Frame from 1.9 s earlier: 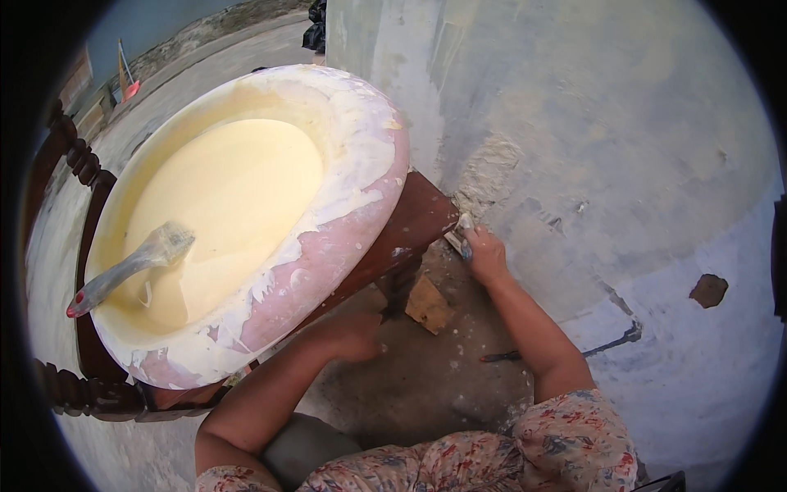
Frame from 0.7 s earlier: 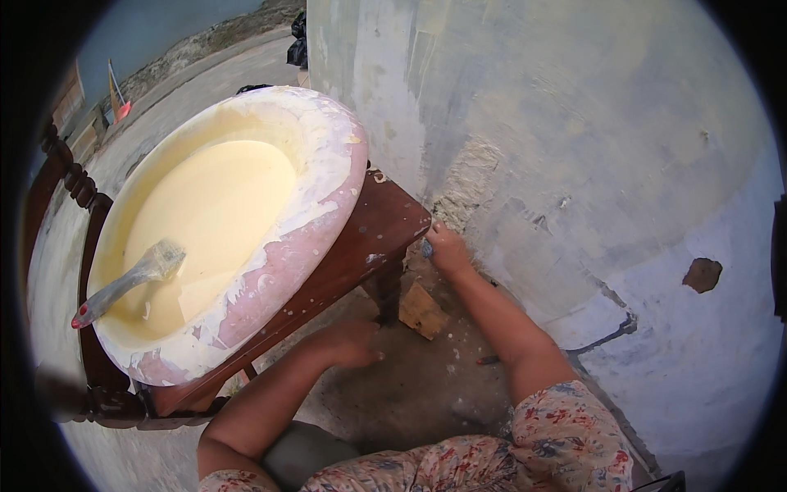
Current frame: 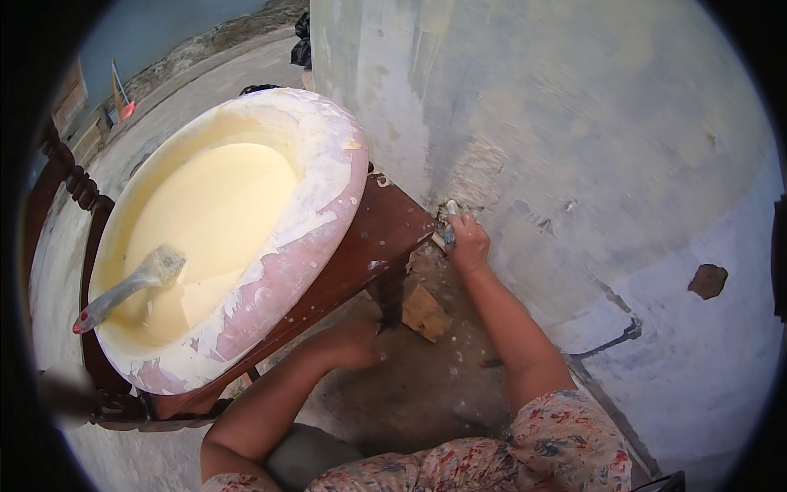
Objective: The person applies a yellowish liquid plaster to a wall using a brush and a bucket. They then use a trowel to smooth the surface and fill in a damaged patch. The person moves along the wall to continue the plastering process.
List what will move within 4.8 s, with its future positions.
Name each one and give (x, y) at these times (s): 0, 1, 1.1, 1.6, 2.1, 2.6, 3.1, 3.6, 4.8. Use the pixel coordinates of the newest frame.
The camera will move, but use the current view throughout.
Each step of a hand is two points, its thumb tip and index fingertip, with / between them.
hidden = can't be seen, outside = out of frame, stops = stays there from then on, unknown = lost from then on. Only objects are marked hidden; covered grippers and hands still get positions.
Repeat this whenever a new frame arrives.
wide paintbrush with blue handle: (451, 214) (483, 221) (462, 227) (485, 200) (470, 158) (459, 136) (447, 116) (432, 160) (476, 223)
right hand: (455, 236)/(449, 223) (481, 246)/(477, 231) (472, 250)/(464, 236) (483, 228)/(473, 215) (481, 176)/(469, 161) (440, 221)/(428, 214) (440, 143)/(434, 137) (441, 173)/(431, 163) (477, 244)/(468, 233)

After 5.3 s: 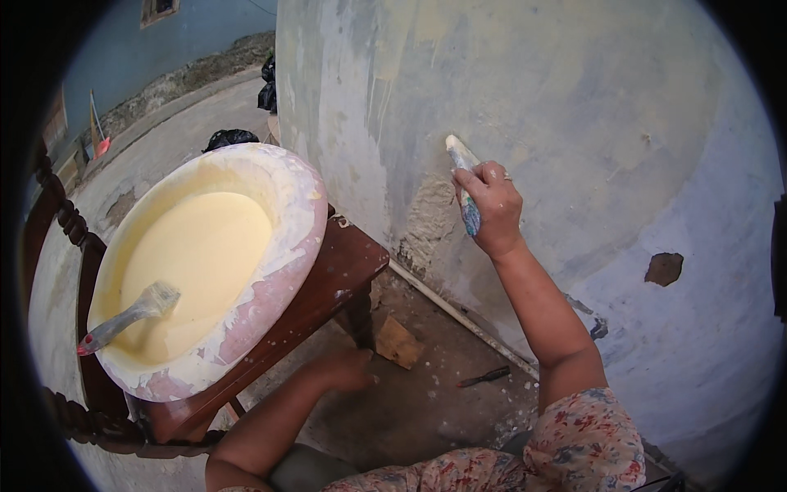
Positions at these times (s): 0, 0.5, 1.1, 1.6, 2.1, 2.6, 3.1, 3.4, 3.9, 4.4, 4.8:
wide paintbrush with blue handle: (464, 167) (406, 199) (414, 152) (391, 105) (425, 98) (469, 92) (462, 212) (549, 103) (467, 265) (542, 203) (490, 306)
right hand: (461, 192)/(460, 179) (411, 206)/(405, 198) (409, 179)/(411, 178) (398, 114)/(392, 107) (378, 248)/(378, 248) (464, 123)/(452, 108) (471, 227)/(460, 216) (548, 135)/(537, 118) (473, 276)/(469, 271) (537, 239)/(529, 222) (495, 321)/(488, 313)

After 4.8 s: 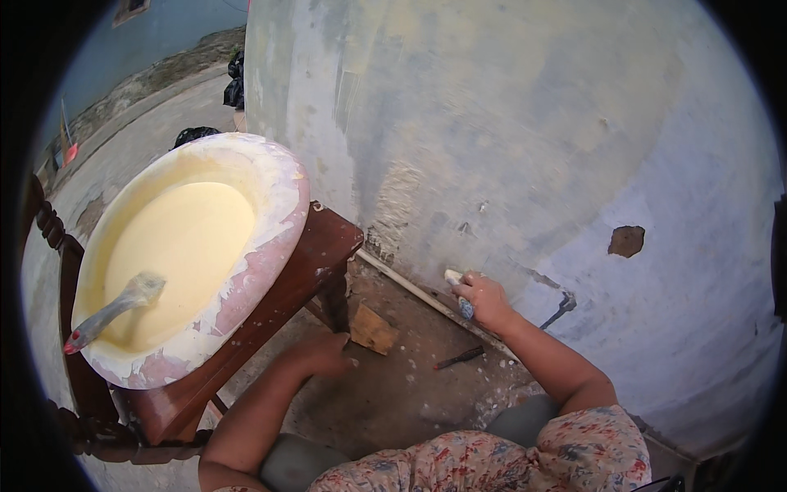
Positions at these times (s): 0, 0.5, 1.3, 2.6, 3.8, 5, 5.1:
wide paintbrush with blue handle: (459, 285) (516, 206) (474, 293) (440, 273) (433, 281) (440, 286) (443, 286)
right hand: (465, 299)/(457, 293) (510, 241)/(505, 225) (473, 317)/(473, 304) (650, 305)/(671, 288) (559, 325)/(564, 300) (545, 347)/(544, 329) (545, 351)/(543, 335)

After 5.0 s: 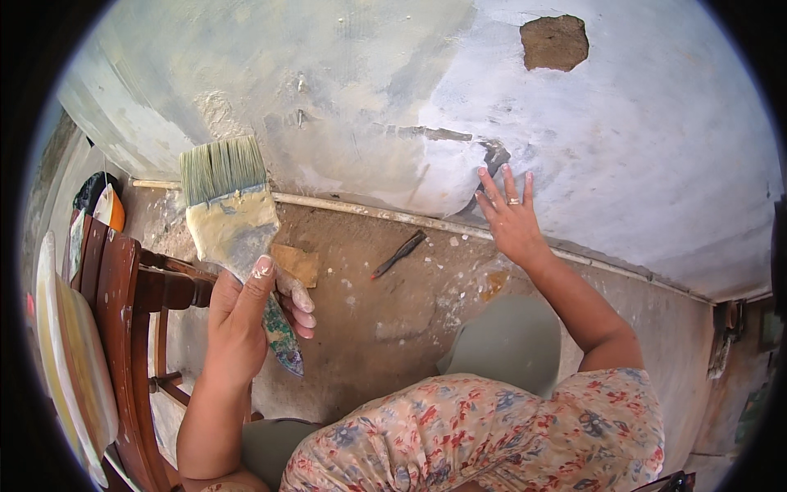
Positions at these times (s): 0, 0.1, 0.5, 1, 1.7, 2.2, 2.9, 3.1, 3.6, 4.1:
wide paintbrush with blue handle: (239, 240) (240, 238) (244, 240) (251, 238) (266, 241) (267, 233) (256, 276) (271, 303) (285, 290) (289, 254)
left hand: (261, 259)/(284, 273) (263, 259)/(286, 276) (266, 259)/(291, 289) (275, 260)/(294, 261) (289, 265)/(305, 273) (290, 259)/(310, 262) (275, 318)/(294, 314) (281, 329)/(293, 328) (283, 324)/(292, 319) (292, 299)/(292, 263)
right hand: (495, 216)/(485, 193) (495, 223)/(485, 203) (530, 77)/(556, 32) (521, 86)/(531, 54) (489, 79)/(517, 50) (506, 51)/(521, 49) (287, 170)/(271, 146) (123, 141)/(128, 131) (102, 193)/(92, 173) (152, 196)/(139, 179)

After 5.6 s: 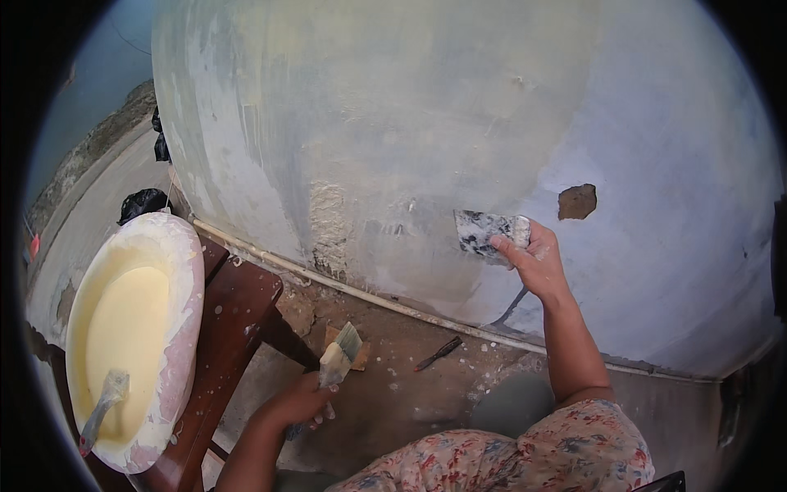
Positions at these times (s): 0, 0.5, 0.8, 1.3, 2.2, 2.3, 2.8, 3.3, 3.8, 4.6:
flat metal scraper: (491, 232) (601, 213) (613, 224) (618, 232) (609, 227) (611, 231) (593, 235) (568, 241) (558, 233) (582, 194)
right hand: (492, 238)/(494, 232) (607, 214)/(608, 211) (620, 222)/(619, 217) (615, 235)/(614, 228) (612, 232)/(611, 230) (611, 233)/(611, 231) (597, 236)/(596, 233) (568, 258)/(571, 232) (552, 249)/(560, 223) (593, 195)/(588, 186)

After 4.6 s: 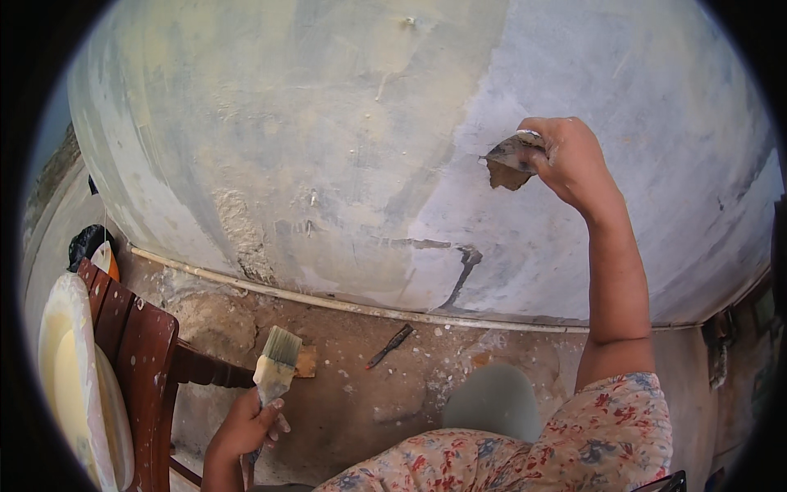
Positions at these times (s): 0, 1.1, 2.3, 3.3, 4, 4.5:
flat metal scraper: (516, 151) (519, 165) (511, 149) (513, 161) (540, 181) (539, 171)
right hand: (530, 151)/(523, 141) (532, 171)/(529, 160) (525, 152)/(527, 146) (519, 170)/(516, 161) (543, 202)/(533, 183) (537, 206)/(518, 171)

